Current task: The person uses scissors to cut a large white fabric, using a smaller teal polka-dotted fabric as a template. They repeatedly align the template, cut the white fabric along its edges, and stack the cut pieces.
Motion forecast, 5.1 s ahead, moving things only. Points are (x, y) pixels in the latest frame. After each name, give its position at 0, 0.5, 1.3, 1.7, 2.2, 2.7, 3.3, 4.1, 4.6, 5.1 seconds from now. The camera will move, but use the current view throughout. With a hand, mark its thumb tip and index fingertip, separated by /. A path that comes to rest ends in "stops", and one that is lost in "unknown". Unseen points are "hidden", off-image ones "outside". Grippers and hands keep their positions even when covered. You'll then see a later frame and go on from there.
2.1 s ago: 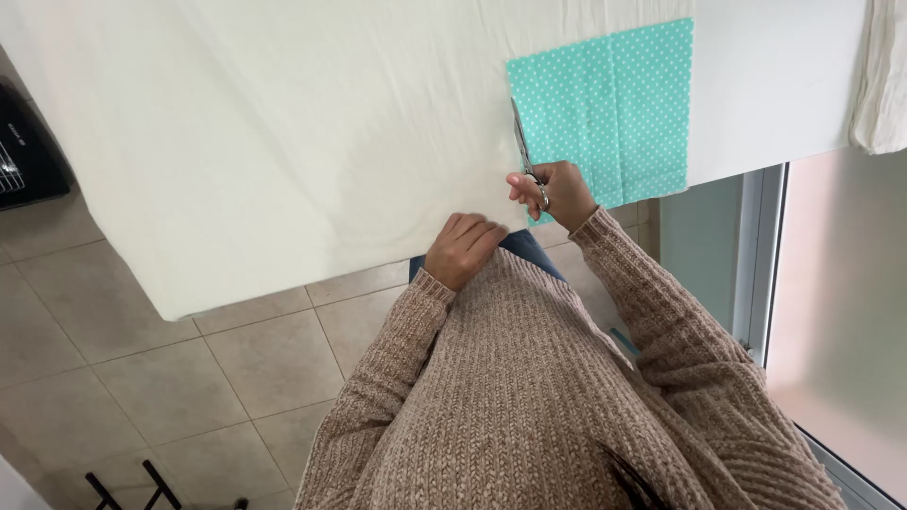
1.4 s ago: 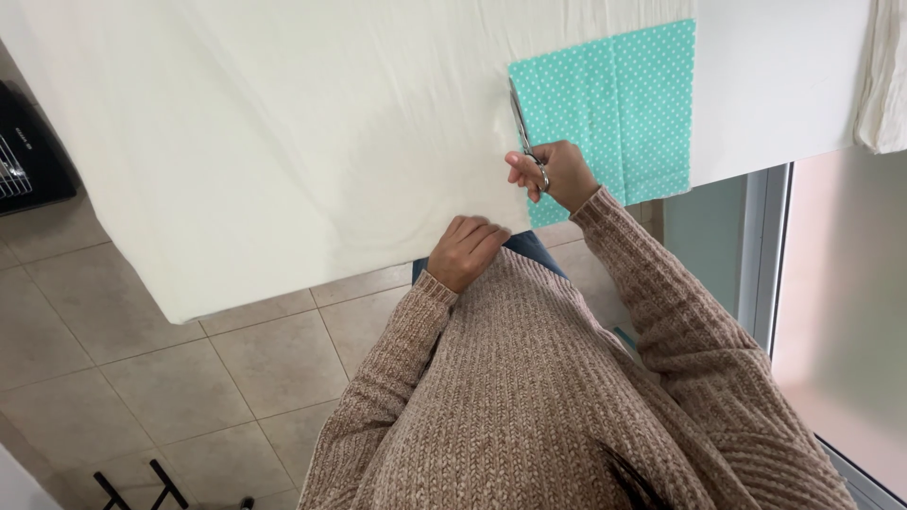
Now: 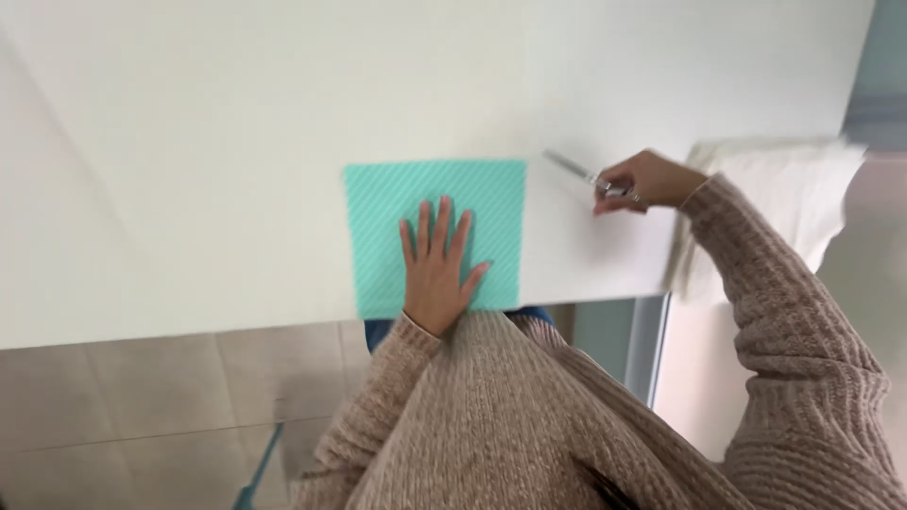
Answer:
metal scissors: (590, 178) (600, 171) (611, 166) (599, 164) (590, 164) (575, 168) (556, 164) (539, 160) (533, 159) (517, 158)
left hand: (488, 260)/(469, 211) (505, 243)/(490, 210) (508, 240)/(492, 204) (506, 239)/(492, 205) (506, 239)/(490, 205) stops
right hand: (599, 211)/(603, 203) (615, 206)/(619, 188) (625, 199)/(632, 184) (614, 198)/(625, 182) (607, 198)/(619, 182) (590, 203)/(598, 185) (571, 198)/(574, 179) (555, 196)/(563, 176) (548, 192)/(557, 174) (534, 194)/(546, 177)

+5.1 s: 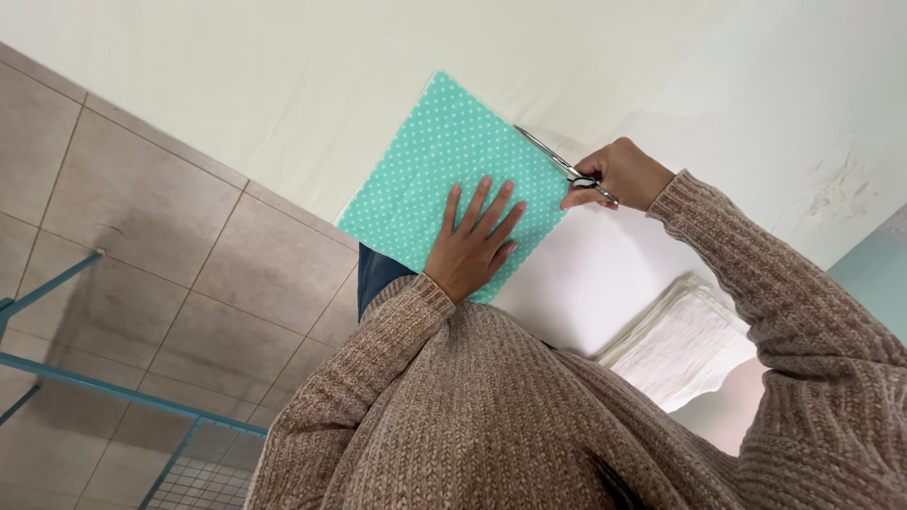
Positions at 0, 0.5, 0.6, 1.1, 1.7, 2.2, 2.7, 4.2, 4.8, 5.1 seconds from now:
metal scissors: (570, 170) (559, 162) (553, 160) (547, 152) (540, 144) (535, 144) (533, 143) (533, 162) (632, 263) (586, 293)
teal polka-dot fabric square: (461, 191) (461, 191) (461, 191) (461, 191) (461, 191) (461, 191) (461, 191) (461, 191) (492, 230) (522, 259)
left hand: (516, 237)/(526, 201) (516, 237)/(527, 201) (516, 238)/(527, 202) (518, 238)/(528, 201) (522, 243)/(527, 200) (498, 182)/(483, 129) (501, 193)/(490, 134) (497, 190)/(486, 132) (472, 163)/(480, 112) (497, 229)/(522, 216)
right hand: (567, 210)/(584, 201) (558, 205)/(571, 190) (551, 202)/(566, 186) (546, 194)/(557, 181) (544, 187)/(558, 179) (534, 185)/(550, 175) (533, 183)/(549, 173) (527, 195)/(538, 184) (591, 274)/(633, 259) (568, 255)/(627, 235)

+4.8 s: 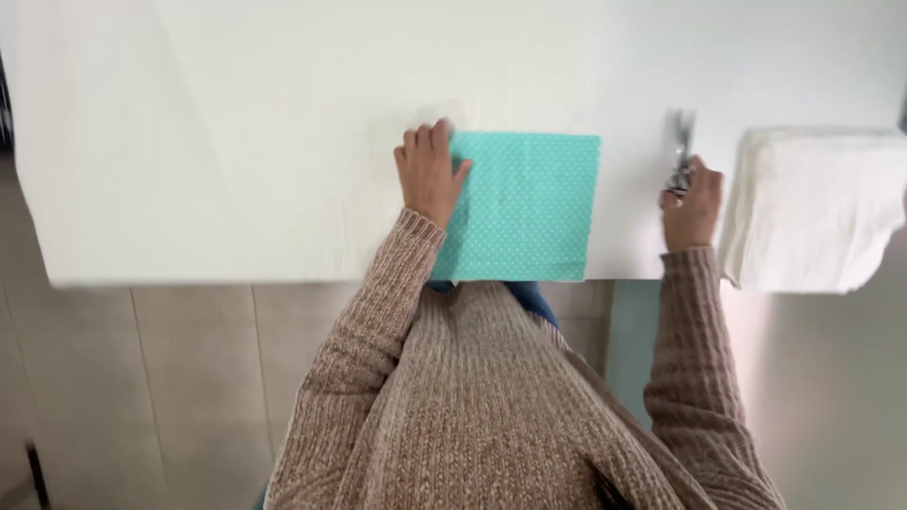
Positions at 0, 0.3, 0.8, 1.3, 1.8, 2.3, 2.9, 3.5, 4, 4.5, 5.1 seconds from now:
metal scissors: (682, 159) (700, 190) stops
teal polka-dot fabric square: (516, 207) (541, 216) (633, 256) (695, 264) (721, 247) (727, 248) (736, 261) (626, 259) (559, 118) (538, 107) (546, 105)
white fabric square: hidden hidden (595, 248) (658, 178) hidden hidden (821, 215) stops
left hand: (470, 164)/(446, 122) (509, 202)/(521, 180) (614, 226)/(635, 217) (678, 208)/(659, 206) (635, 299)/(632, 280) (628, 312)/(642, 285) (703, 294)/(684, 287) (615, 272)/(605, 245) (499, 131)/(485, 76) (485, 127)/(466, 93) (479, 119)/(469, 71)
right hand: (661, 194)/(690, 155) (604, 189)/(643, 136) (711, 269)/(700, 258) (777, 237)/(785, 235) (658, 321)/(661, 314) (651, 322)/(665, 307) (670, 326)/(677, 323) (679, 285)/(685, 267) (664, 143)/(663, 117) (606, 121)/(608, 126) (613, 89)/(624, 85)

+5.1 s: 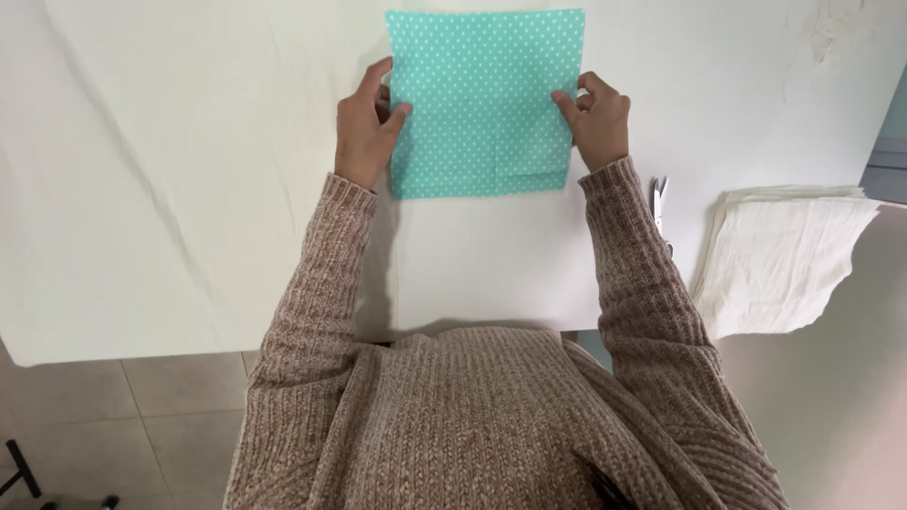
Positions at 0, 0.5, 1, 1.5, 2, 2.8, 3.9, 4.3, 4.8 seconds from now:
metal scissors: (659, 221) (659, 221) (659, 221) (659, 221) (659, 221) (659, 221) (652, 211) (648, 207) (449, 192)
teal polka-dot fabric square: (483, 105) (493, 87) (485, 79) (485, 65) (488, 62) (488, 56) (513, 44) stops
left hand: (405, 112)/(393, 58) (413, 141)/(399, 102) (407, 133)/(388, 87) (402, 135)/(384, 78) (404, 135)/(386, 74) (417, 116)/(379, 51) (500, 63)/(500, 8) (495, 254)/(513, 231) (385, 204)/(398, 171)
right hand: (557, 97)/(569, 94) (570, 145)/(596, 119) (556, 144)/(585, 116) (559, 150)/(583, 124) (559, 149)/(583, 123) (602, 114)/(603, 105) (643, 225)/(659, 226) (623, 226)/(641, 222) (457, 226)/(449, 188)

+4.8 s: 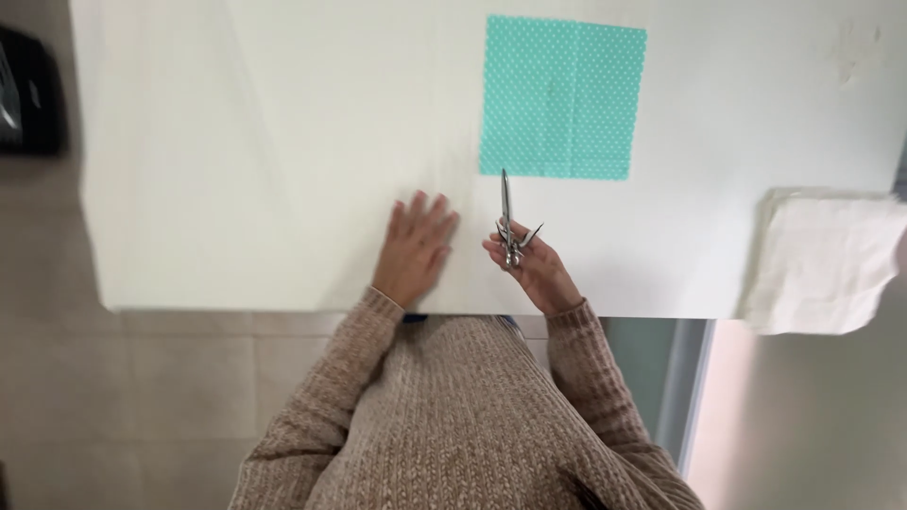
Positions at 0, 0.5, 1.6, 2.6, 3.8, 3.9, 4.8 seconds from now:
metal scissors: (507, 227) (472, 217) (476, 180) (476, 155) (475, 96) (475, 97) (476, 64)
left hand: (449, 245)/(457, 214) (437, 256)/(449, 228) (439, 251)/(450, 225) (433, 244)/(444, 225) (428, 241)/(441, 224) stops
right hand: (518, 258)/(506, 221) (454, 235)/(459, 237) (451, 199)/(463, 222) (456, 177)/(460, 195) (452, 120)/(456, 145) (452, 122)/(457, 146) (450, 85)/(456, 114)

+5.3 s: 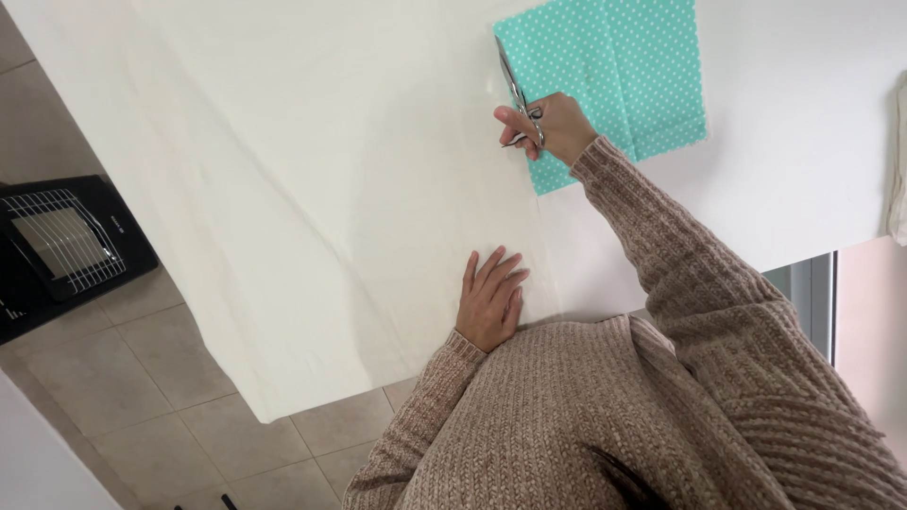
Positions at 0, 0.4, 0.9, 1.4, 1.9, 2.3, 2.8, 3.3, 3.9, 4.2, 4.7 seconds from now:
metal scissors: (520, 102) (514, 92) (594, 109) (650, 130) (664, 190) (701, 283) (662, 332) (730, 323) (851, 161) (845, 157) (859, 145)
teal polka-dot fabric square: (605, 85) (605, 85) (605, 85) (597, 109) (616, 162) (653, 251) (612, 315) (615, 336) (664, 281) stops
large white fabric sheet: (308, 167) (308, 167) (308, 167) (347, 194) (349, 267) (391, 339) (560, 385) stops
left hand: (519, 291)/(526, 271) (516, 292)/(523, 272) (506, 282)/(509, 261) (480, 256)/(455, 218) (487, 327)/(465, 288) (513, 386)/(494, 351) (601, 351)/(599, 320) (622, 320)/(612, 287) (699, 262)/(658, 230) (711, 249)/(667, 224) (714, 246)/(670, 222)
right hand: (493, 115)/(511, 146) (486, 105)/(505, 138) (570, 123)/(581, 111) (607, 162)/(657, 99) (621, 221)/(674, 160) (652, 301)/(699, 261) (631, 355)/(656, 315) (690, 347)/(719, 317) (886, 192)/(877, 178) (885, 191)/(884, 171) (897, 181)/(891, 158)

